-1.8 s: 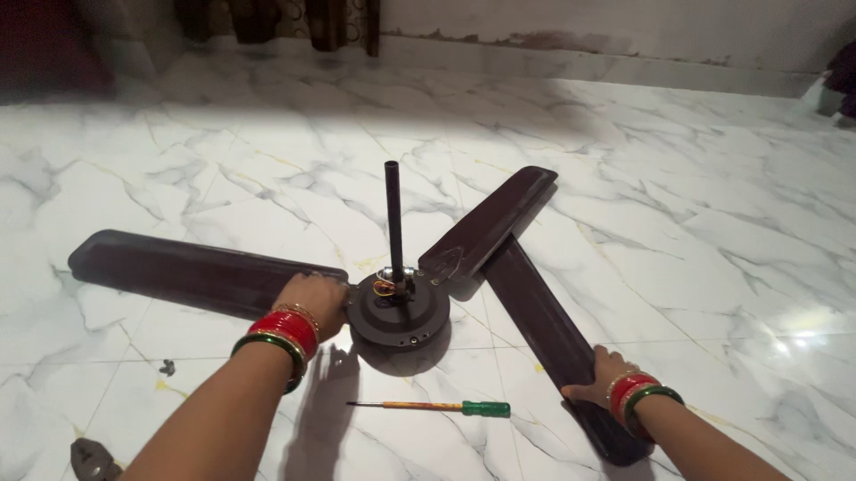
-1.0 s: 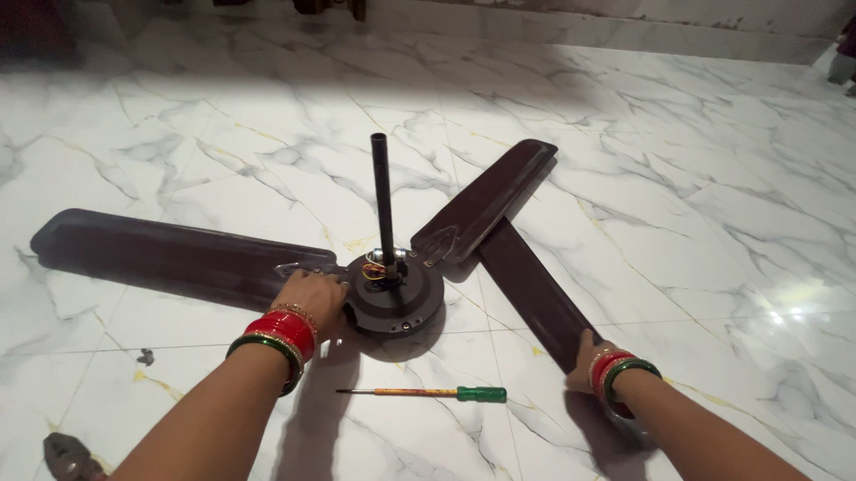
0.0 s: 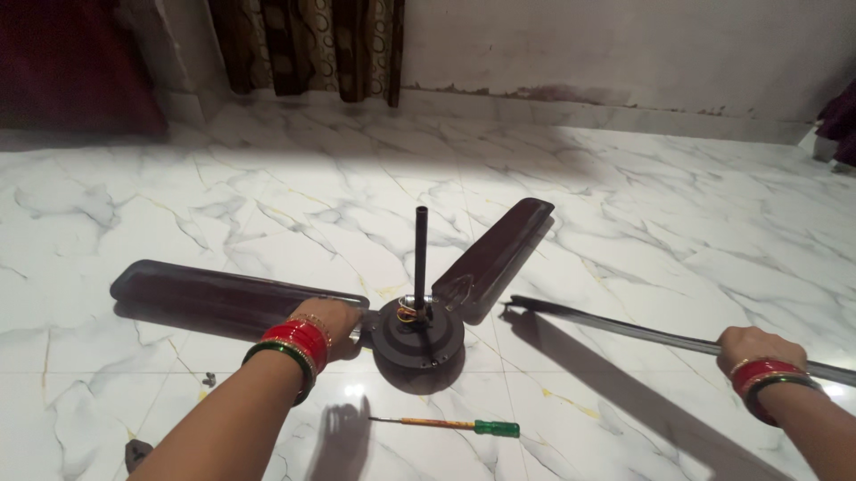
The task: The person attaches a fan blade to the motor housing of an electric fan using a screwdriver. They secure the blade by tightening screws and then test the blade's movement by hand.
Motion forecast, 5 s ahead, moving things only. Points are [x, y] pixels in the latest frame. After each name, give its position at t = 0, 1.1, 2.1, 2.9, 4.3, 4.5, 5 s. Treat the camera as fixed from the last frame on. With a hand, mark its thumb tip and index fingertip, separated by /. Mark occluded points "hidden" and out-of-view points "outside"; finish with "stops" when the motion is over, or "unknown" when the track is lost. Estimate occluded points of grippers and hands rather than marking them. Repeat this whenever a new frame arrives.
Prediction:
dark brown fan blade: [675, 341] [469, 170] [318, 304] [333, 207] [297, 288] [284, 321] [270, 335]
left hand: [351, 346]/[349, 328] [418, 212]/[405, 216] [271, 264]/[276, 309] [215, 250]/[194, 238] [305, 203]/[291, 257] [305, 219]/[291, 265] [323, 228]/[308, 269]
right hand: [734, 355]/[740, 366] [536, 270]/[528, 256] [357, 232]/[363, 251] [414, 184]/[403, 190] [383, 236]/[370, 251] [416, 207]/[443, 210] [325, 288]/[336, 230]

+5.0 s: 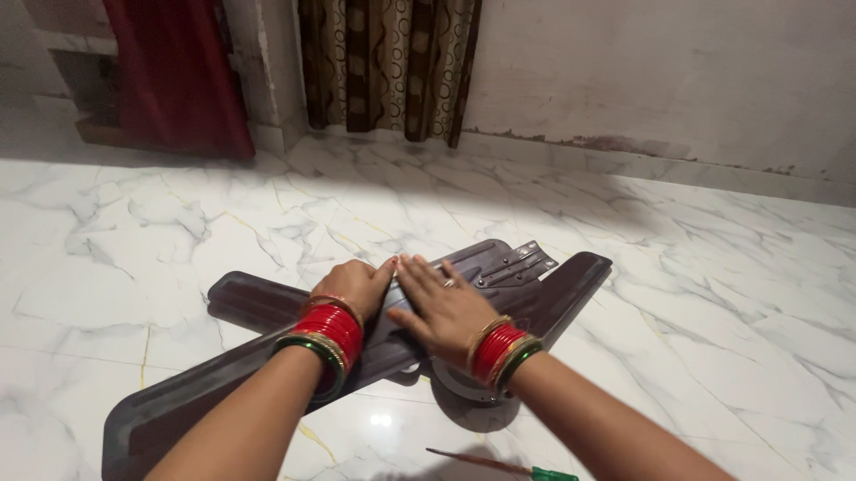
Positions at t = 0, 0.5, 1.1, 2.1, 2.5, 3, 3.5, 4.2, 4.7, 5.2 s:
dark brown fan blade: [341, 350] [320, 356] [319, 351] [329, 277] [398, 307] [405, 301] [379, 285] [371, 259] [326, 317] [313, 288]
left hand: [396, 258]/[376, 294] [398, 270]/[373, 309] [373, 277]/[356, 300] [496, 321]/[484, 260] [391, 281]/[378, 237] [404, 277]/[373, 235] [464, 381]/[472, 292] [404, 289]/[421, 271] [404, 281]/[356, 287] [482, 329]/[466, 268]
right hand: [396, 312]/[407, 261] [426, 296]/[453, 249] [482, 331]/[458, 280] [484, 281]/[479, 298] [529, 287]/[536, 308] [525, 282]/[529, 300] [528, 289]/[514, 284] [424, 346]/[436, 282] [492, 273]/[484, 293] [482, 279]/[477, 302]

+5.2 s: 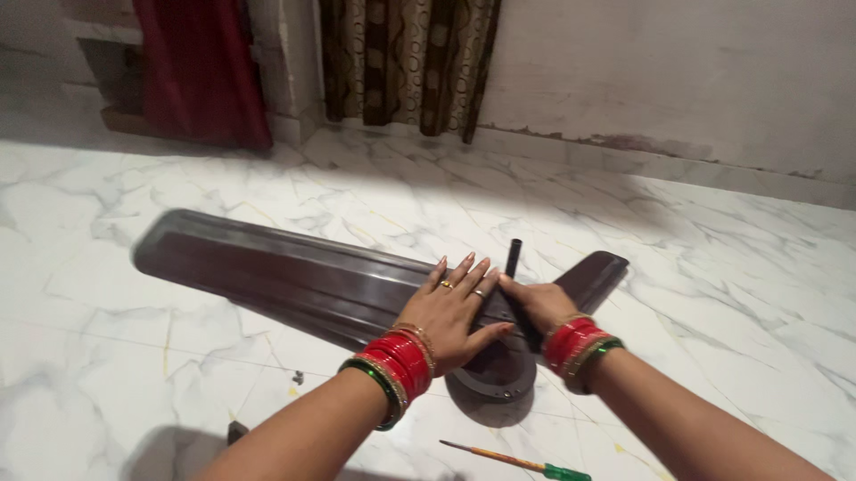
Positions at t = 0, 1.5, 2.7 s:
dark brown fan blade: [337, 283] [292, 374] [258, 390]
ceiling fan motor with downrod and two blades: [491, 373] [485, 354] [468, 346]
left hand: [509, 329]/[492, 266] [354, 420]/[363, 332] [338, 428]/[347, 344]
right hand: [507, 278]/[500, 301] [515, 387]/[512, 329] [473, 403]/[491, 366]

